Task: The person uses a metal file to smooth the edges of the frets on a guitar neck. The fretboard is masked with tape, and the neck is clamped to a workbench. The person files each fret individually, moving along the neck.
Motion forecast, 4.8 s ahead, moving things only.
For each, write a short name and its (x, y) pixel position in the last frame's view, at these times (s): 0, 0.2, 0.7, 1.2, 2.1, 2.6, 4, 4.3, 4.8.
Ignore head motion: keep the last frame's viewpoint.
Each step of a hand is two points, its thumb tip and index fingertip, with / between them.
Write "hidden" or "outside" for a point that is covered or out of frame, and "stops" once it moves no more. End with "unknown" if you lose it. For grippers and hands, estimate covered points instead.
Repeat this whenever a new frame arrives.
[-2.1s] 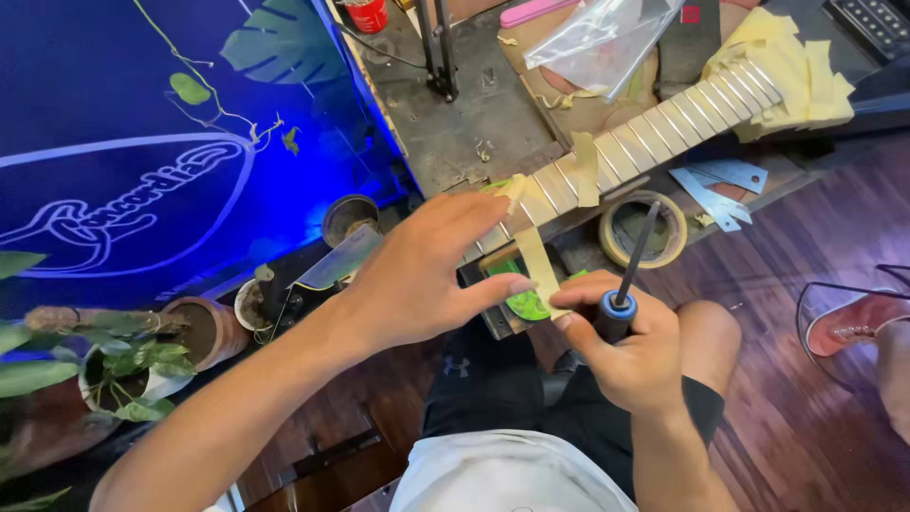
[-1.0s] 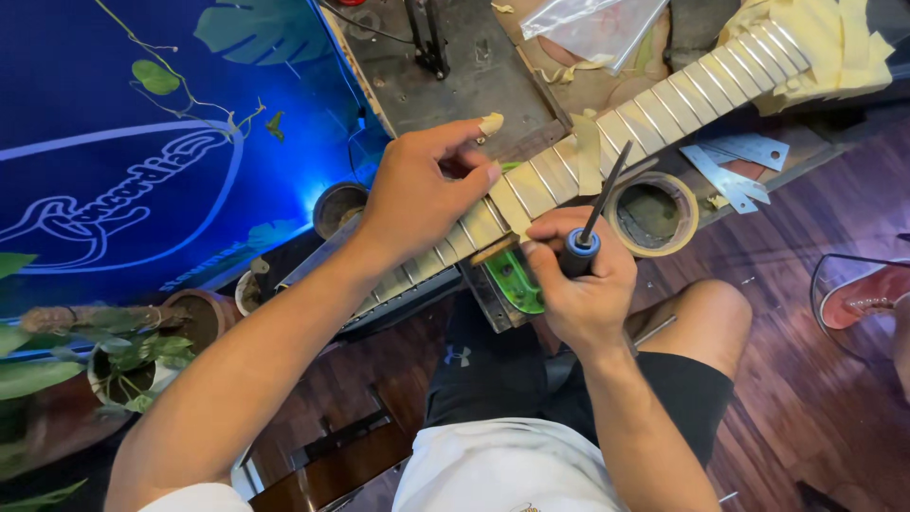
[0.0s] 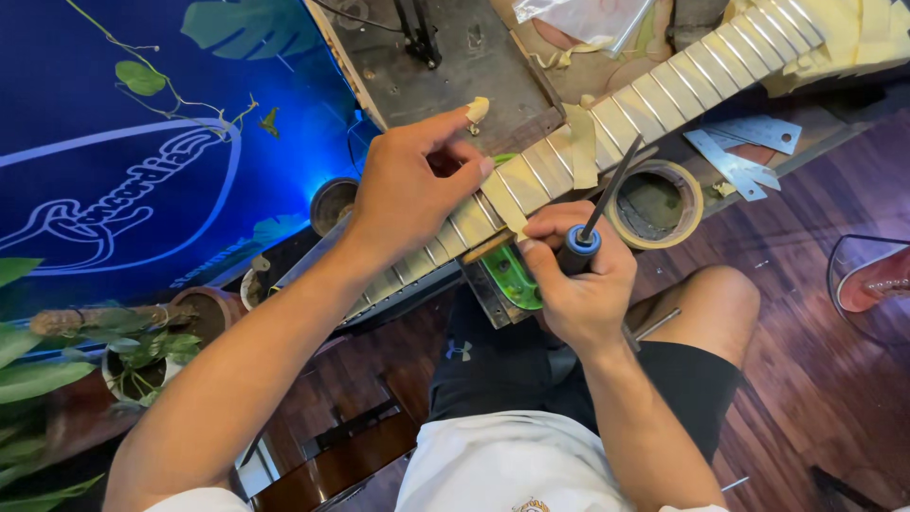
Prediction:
metal file with black and blue handle: (589, 229) (589, 230) (590, 231) (589, 233) (601, 224) (482, 189) (778, 271) (785, 300) (740, 265)
strip of masking tape: (505, 203) (505, 204) (502, 206) (500, 204) (487, 214) hidden (466, 224) stops
left hand: (481, 168)/(480, 110) (483, 166)/(479, 108) (485, 166)/(475, 108) (486, 160)/(485, 100) (473, 169)/(440, 108) (410, 295)/(399, 198) (504, 246)/(476, 157) (506, 214)/(486, 139) (543, 132)/(523, 38)
right hand: (521, 231)/(530, 232) (521, 233)/(531, 232) (520, 234)/(530, 234) (526, 236)/(534, 235) (570, 225)/(549, 214) (531, 235)/(480, 175) (671, 291)/(711, 288) (697, 313)/(727, 324) (667, 280)/(678, 281)

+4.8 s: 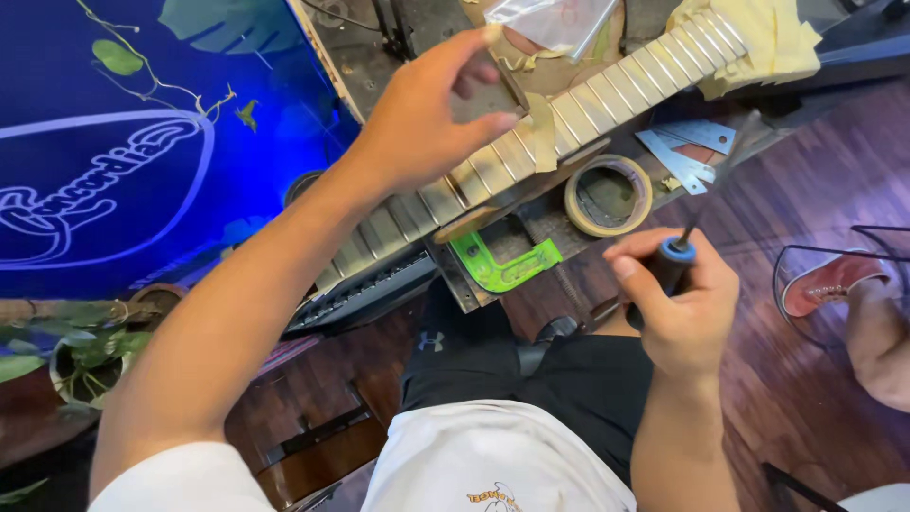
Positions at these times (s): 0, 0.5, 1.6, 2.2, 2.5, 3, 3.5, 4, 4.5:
metal file with black and blue handle: (684, 239) (622, 136) (551, 169) (551, 177) (553, 179) (551, 180) (552, 180) (553, 178) (458, 159)
strip of masking tape: (542, 134) (543, 147) (469, 184) (468, 186) (469, 187) (468, 185) (468, 185) (472, 184) hidden
left hand: (512, 120)/(494, 34) (556, 136)/(554, 60) (447, 148)/(447, 97) (449, 148)/(447, 96) (451, 149)/(447, 90) (450, 147)/(446, 92) (449, 147)/(445, 92) (452, 147)/(440, 82) (419, 269)/(385, 166)
right hand: (623, 256)/(633, 256) (546, 166)/(582, 175) (488, 205)/(516, 214) (488, 208)/(514, 218) (489, 211)/(517, 219) (487, 211)/(515, 219) (486, 212)/(516, 221) (488, 214)/(521, 217) (490, 200)/(464, 166)

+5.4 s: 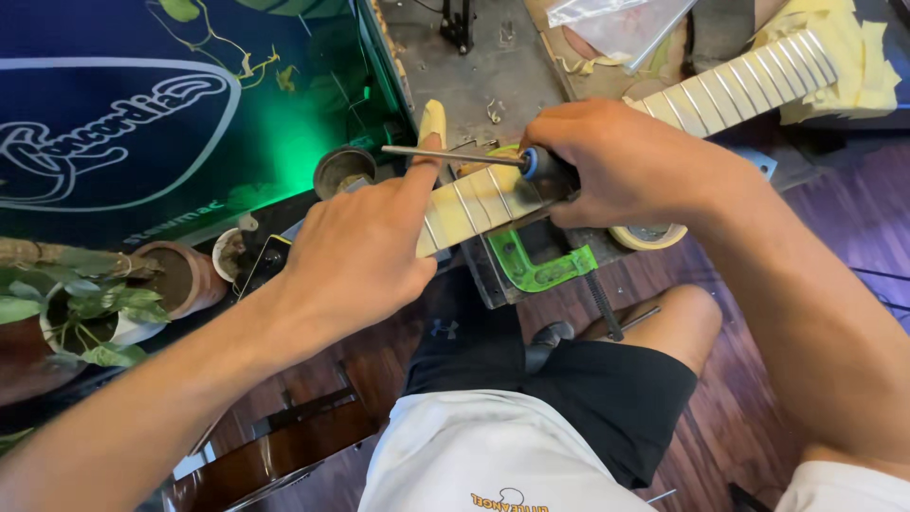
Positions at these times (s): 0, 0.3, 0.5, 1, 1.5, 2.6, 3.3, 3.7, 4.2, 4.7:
metal file with black and blue handle: (505, 161) (535, 136) (718, 133) (707, 320) (612, 299) (533, 262) (548, 267) (544, 252) (546, 256) (550, 272)
left hand: (411, 259)/(434, 143) (413, 265)/(418, 170) (412, 255)/(417, 155) (516, 295)/(528, 204) (464, 241)/(449, 213) (473, 232)/(485, 220) (471, 237)/(491, 226) (466, 237)/(490, 228) (470, 234)/(489, 229) (478, 231)/(486, 216)
right hand: (562, 210)/(564, 174) (550, 235)/(511, 141) (609, 228)/(677, 186) (636, 344)/(667, 351) (603, 355)/(618, 276) (547, 331)/(543, 275) (571, 331)/(568, 281) (567, 314)/(562, 263) (570, 315)/(573, 263) (573, 335)/(570, 280)

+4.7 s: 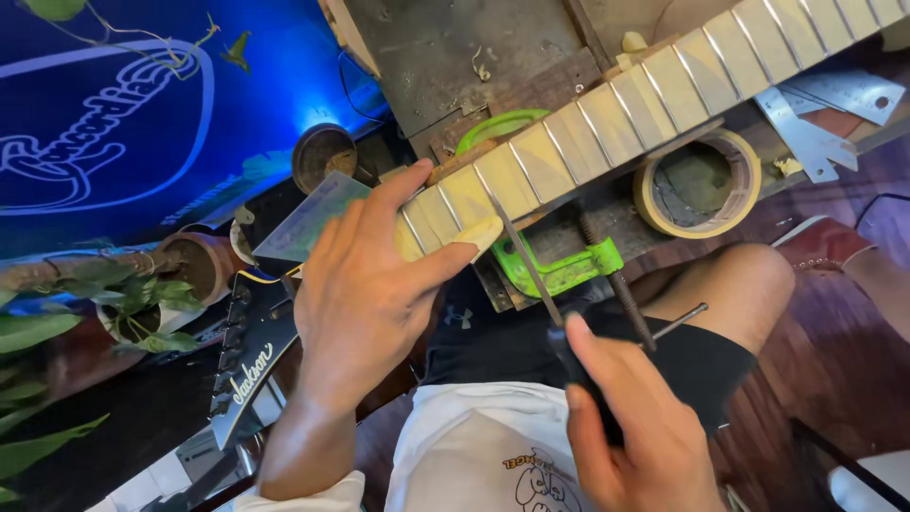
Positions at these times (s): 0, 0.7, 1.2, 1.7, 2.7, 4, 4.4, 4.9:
metal file with black and blue handle: (552, 310) (544, 298) (539, 289) (534, 277) (528, 253) (533, 266) (557, 315) (544, 291)
left hand: (459, 261)/(469, 239) (433, 276)/(477, 254) (442, 271)/(476, 255) (450, 267)/(475, 252) (450, 260)/(472, 252) (460, 260)/(477, 249) (445, 266)/(478, 251) (455, 265)/(477, 252)
right hand: (581, 393)/(576, 324) (571, 376)/(558, 319) (562, 359)/(555, 303) (558, 359)/(550, 293) (561, 328)/(557, 254) (554, 351)/(548, 272) (585, 394)/(575, 329) (577, 374)/(565, 306)

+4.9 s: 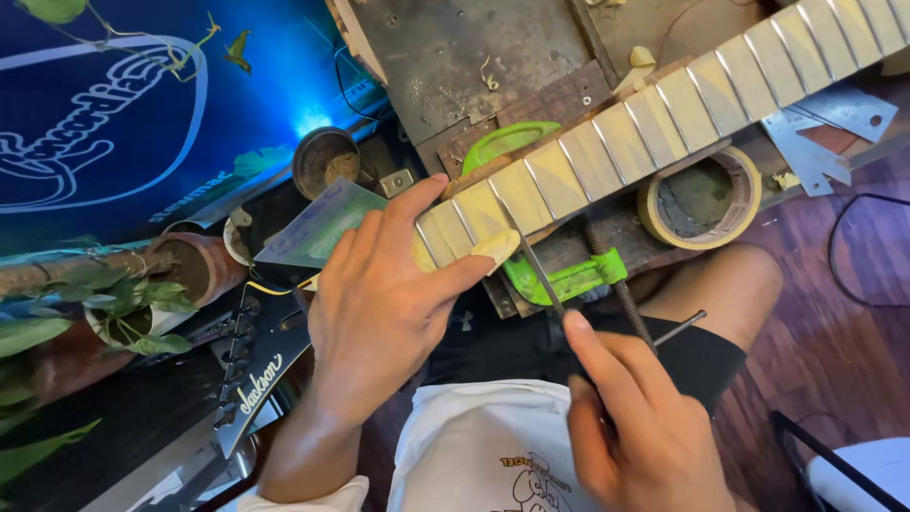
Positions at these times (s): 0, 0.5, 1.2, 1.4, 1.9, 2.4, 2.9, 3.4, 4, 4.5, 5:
metal file with black and blue handle: (555, 302) (543, 281) (540, 272) (552, 298) (562, 308) (531, 260) (563, 307) (563, 323) (550, 273) (563, 317) (574, 334)
right hand: (586, 382)/(576, 317) (567, 363)/(566, 290) (572, 363)/(568, 288) (582, 385)/(573, 315) (594, 389)/(594, 313) (564, 337)/(555, 264) (594, 387)/(590, 316) (594, 402)/(584, 341) (582, 353)/(572, 295) (590, 394)/(569, 345) (586, 408)/(581, 341)

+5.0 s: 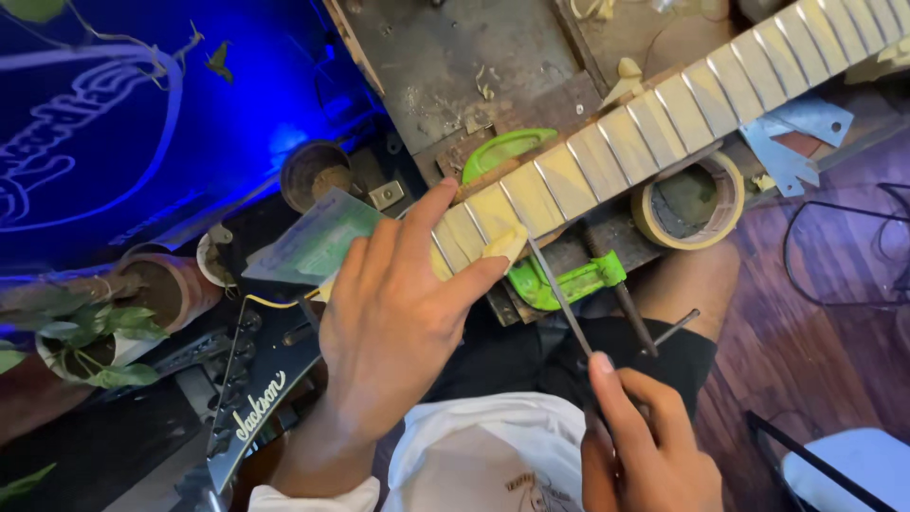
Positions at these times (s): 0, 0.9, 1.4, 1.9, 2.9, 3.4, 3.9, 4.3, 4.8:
metal file with black and blue handle: (582, 341) (556, 319) (566, 296) (552, 303) (569, 322) (567, 314) (565, 313) (563, 305) (541, 281)
left hand: (484, 271)/(498, 257) (485, 275)/(486, 263) (427, 243)/(409, 186) (446, 261)/(445, 238) (513, 287)/(489, 261) (507, 267)/(485, 252) (505, 263)/(488, 256) stops
right hand: (597, 416)/(591, 348) (582, 402)/(575, 338) (565, 385)/(581, 313) (564, 388)/(567, 326) (594, 406)/(590, 348) (593, 392)/(578, 333) (585, 382)/(580, 326) (583, 380)/(584, 313) (561, 361)/(564, 291)

